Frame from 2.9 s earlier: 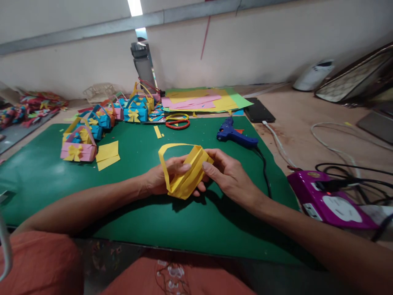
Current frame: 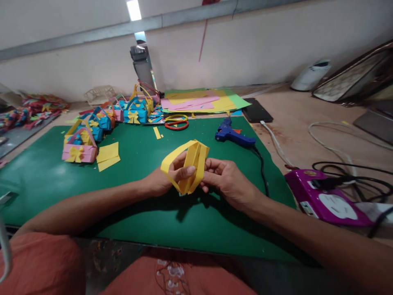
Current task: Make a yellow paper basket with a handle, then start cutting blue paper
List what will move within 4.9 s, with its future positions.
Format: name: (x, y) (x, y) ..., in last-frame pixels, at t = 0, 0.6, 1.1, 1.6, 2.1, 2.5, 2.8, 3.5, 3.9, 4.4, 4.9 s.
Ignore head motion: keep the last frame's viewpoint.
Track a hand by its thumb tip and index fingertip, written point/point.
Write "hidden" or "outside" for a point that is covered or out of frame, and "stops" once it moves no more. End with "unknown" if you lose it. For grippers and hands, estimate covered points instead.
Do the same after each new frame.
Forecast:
yellow paper basket with handle: (189, 167) (190, 169) (190, 166) (190, 172) (194, 187) (189, 183) (187, 184) (190, 175) (192, 173) (189, 169) (192, 168)
left hand: (196, 168)/(203, 157) (192, 169)/(199, 159) (191, 166)/(199, 161) (193, 167)/(203, 171) (199, 181)/(209, 183) (200, 182)/(207, 176) (196, 181)/(202, 175) (156, 162)/(173, 152) (182, 172)/(184, 163) (176, 160)/(180, 153) (195, 194)/(204, 170)
right hand: (193, 176)/(200, 175) (199, 178)/(204, 181) (199, 168)/(204, 177) (210, 149)/(214, 146) (201, 165)/(199, 163) (194, 178)/(195, 165) (200, 170)/(196, 171) (203, 169)/(206, 174) (203, 167)/(207, 173) (199, 167)/(203, 172) (200, 167)/(202, 171)

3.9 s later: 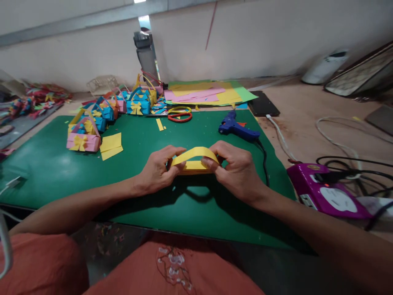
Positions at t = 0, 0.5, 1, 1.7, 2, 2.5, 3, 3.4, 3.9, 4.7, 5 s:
left hand: (184, 162)/(187, 154) (179, 150)/(183, 143) (197, 184)/(207, 160) (201, 185)/(203, 158) (199, 184)/(209, 164) (198, 184)/(207, 163) (195, 183)/(205, 164) stops
right hand: (206, 158)/(210, 163) (201, 157)/(206, 163) (202, 157)/(204, 162) (204, 161)/(200, 156) (214, 172)/(208, 159) (216, 171)/(215, 174) (220, 172)/(217, 178) (218, 173)/(220, 178) (218, 175)/(223, 182) (221, 162)/(222, 167) (216, 171)/(218, 179)

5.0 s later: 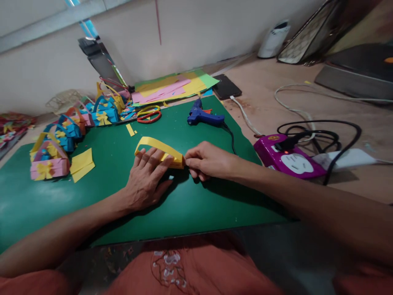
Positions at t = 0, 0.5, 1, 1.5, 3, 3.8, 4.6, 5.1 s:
yellow paper basket with handle: (163, 155) (159, 152) (153, 145) (165, 148) (163, 146) (170, 145) (164, 145) (166, 144)
left hand: (169, 178)/(174, 159) (163, 170)/(161, 145) (161, 179)/(155, 154) (136, 156)/(137, 151) (144, 154)/(143, 150) (154, 160)/(156, 158) (150, 157)/(149, 155) (152, 160)/(151, 158)
right hand: (187, 163)/(188, 171) (173, 174)/(167, 171) (165, 160)/(156, 153) (176, 150)/(162, 149) (174, 151)/(164, 149) stops

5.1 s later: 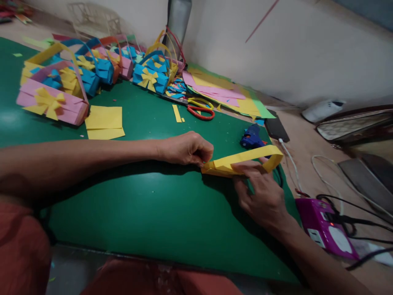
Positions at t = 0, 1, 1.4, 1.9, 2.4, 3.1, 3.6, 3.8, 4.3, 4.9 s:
left hand: (201, 167)/(203, 167) (208, 163)/(197, 170) (208, 163)/(202, 168) (200, 172)/(201, 169) (202, 171)/(203, 168) (209, 170)/(204, 165) (202, 168)/(207, 169) (202, 170)/(206, 170) (207, 167)/(205, 167) (208, 147)/(196, 160)

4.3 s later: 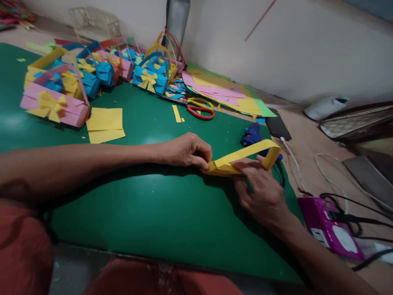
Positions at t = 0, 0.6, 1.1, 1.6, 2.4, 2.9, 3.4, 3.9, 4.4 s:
yellow paper basket with handle: (236, 163) (238, 169) (240, 173) (235, 170) (228, 180) (228, 178) (232, 183) (231, 178) (228, 175)
left hand: (207, 166)/(206, 167) (207, 147)/(196, 160) (229, 171)/(223, 165) (219, 153)/(216, 163) (217, 150)/(212, 142) (212, 151)/(211, 143) (216, 201)/(236, 169) (215, 195)/(221, 165) (209, 187)/(217, 160)
right hand: (236, 174)/(228, 166) (242, 178)/(236, 166) (245, 181)/(233, 168) (305, 180)/(318, 163) (257, 171)/(249, 161) (267, 166)/(252, 158) (244, 182)/(248, 160) (234, 189)/(238, 165) (238, 183)/(245, 155)

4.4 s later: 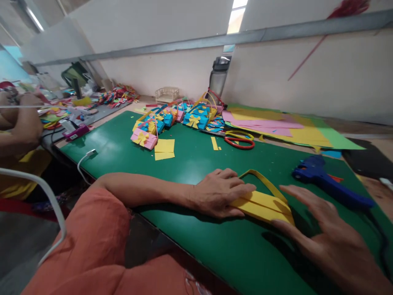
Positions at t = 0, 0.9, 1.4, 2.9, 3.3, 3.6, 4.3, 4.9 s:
yellow paper basket with handle: (263, 204) (208, 147) (218, 135) stops
left hand: (242, 213)/(250, 187) (199, 160)/(198, 146) (238, 176)/(246, 160) (256, 174)/(260, 157) unknown
right hand: (273, 211)/(275, 182) (237, 187)/(233, 169) (242, 159)/(235, 152) (254, 104)/(256, 105) (242, 111)/(243, 112) (234, 125)/(236, 122) unknown

